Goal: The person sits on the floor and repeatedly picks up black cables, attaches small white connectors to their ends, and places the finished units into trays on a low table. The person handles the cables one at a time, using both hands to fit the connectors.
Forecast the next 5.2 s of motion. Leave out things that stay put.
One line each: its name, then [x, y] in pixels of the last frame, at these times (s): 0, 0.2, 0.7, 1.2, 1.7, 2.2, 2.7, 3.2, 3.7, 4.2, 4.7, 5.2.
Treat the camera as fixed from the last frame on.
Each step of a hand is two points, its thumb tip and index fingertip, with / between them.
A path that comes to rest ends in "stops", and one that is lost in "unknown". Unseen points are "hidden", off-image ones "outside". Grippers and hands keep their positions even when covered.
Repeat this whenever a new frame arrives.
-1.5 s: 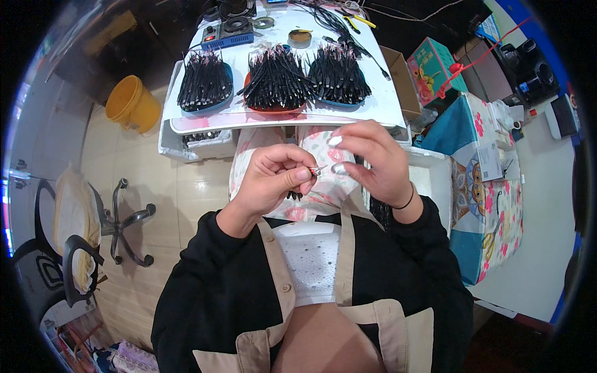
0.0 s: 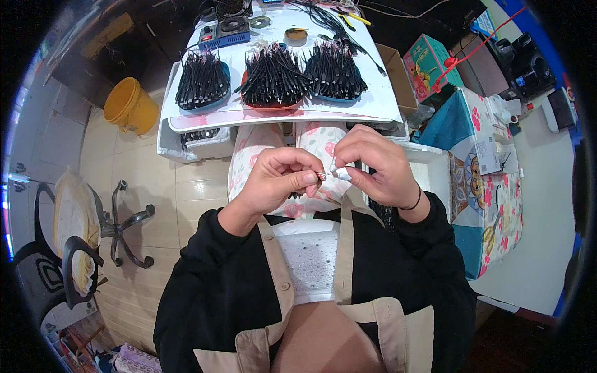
short black cable with stripped wire ends: [304, 188] [305, 189] [305, 189] [322, 177] [318, 176] [303, 189] [300, 189] [323, 160] [312, 113] [253, 79] [242, 78] [243, 76]
left hand: [312, 177]/[320, 173] [313, 179]/[321, 174] [312, 178]/[320, 174] [316, 177]/[322, 169] [317, 177]/[323, 173] [314, 173]/[321, 169] [310, 168]/[319, 161] [317, 162]/[324, 158] [305, 107]/[314, 103] [293, 35]/[294, 32] [284, 38]/[286, 36] [285, 38]/[288, 37]
right hand: [342, 174]/[340, 163] [341, 173]/[337, 164] [338, 179]/[337, 166] [341, 175]/[329, 170] [341, 179]/[337, 167] [343, 172]/[341, 167] [344, 168]/[339, 158] [342, 161]/[333, 146] [336, 119]/[328, 99] [313, 149]/[303, 141] stops

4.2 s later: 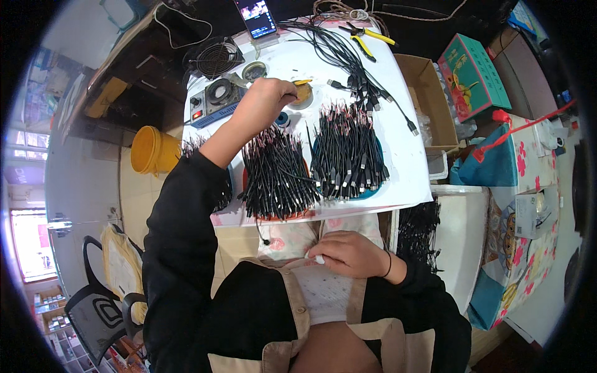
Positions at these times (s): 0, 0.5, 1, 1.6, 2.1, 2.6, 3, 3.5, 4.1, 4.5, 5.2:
short black cable with stripped wire ends: [256, 173] [247, 158] [248, 156] [228, 161] [220, 164] [220, 165] [214, 197] [352, 294] hidden hidden hidden
left hand: [292, 98]/[293, 92] [287, 91]/[289, 87] [287, 90]/[292, 88] [238, 91]/[236, 85] [213, 94]/[213, 91] [212, 92]/[211, 86] [199, 138]/[195, 132] [350, 303]/[359, 270] [291, 248]/[296, 237] [197, 175]/[194, 174] [206, 164]/[200, 168]
right hand: [323, 258]/[312, 253] [325, 251]/[313, 247] [325, 250]/[316, 246] [324, 251]/[319, 247] [317, 253]/[309, 248] [319, 251]/[313, 245] [314, 266]/[306, 258] [375, 288]/[371, 276] [424, 226]/[424, 233] [406, 231]/[411, 238] [319, 237]/[325, 234]

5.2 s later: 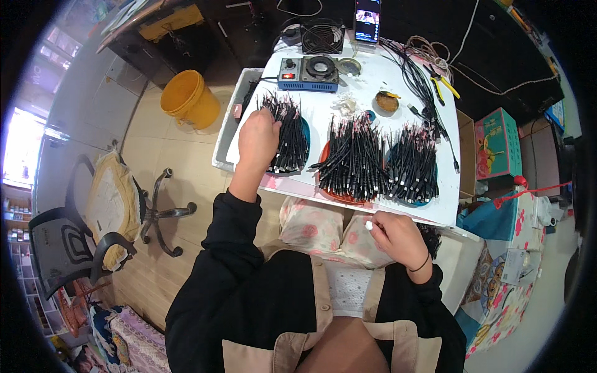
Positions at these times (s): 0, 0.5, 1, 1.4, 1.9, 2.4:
short black cable with stripped wire ends: hidden [274, 143] [329, 189] [351, 224] [347, 248] [353, 247]
left hand: [278, 124]/[269, 125] [273, 114]/[273, 112] [323, 163]/[334, 161] [353, 200]/[362, 197] [362, 221]/[370, 219] [365, 231]/[370, 230]
right hand: [372, 227]/[377, 226] [377, 164]/[382, 160] [369, 201]/[375, 193] [360, 235]/[366, 229] [381, 231]/[385, 220] [378, 230]/[382, 223]

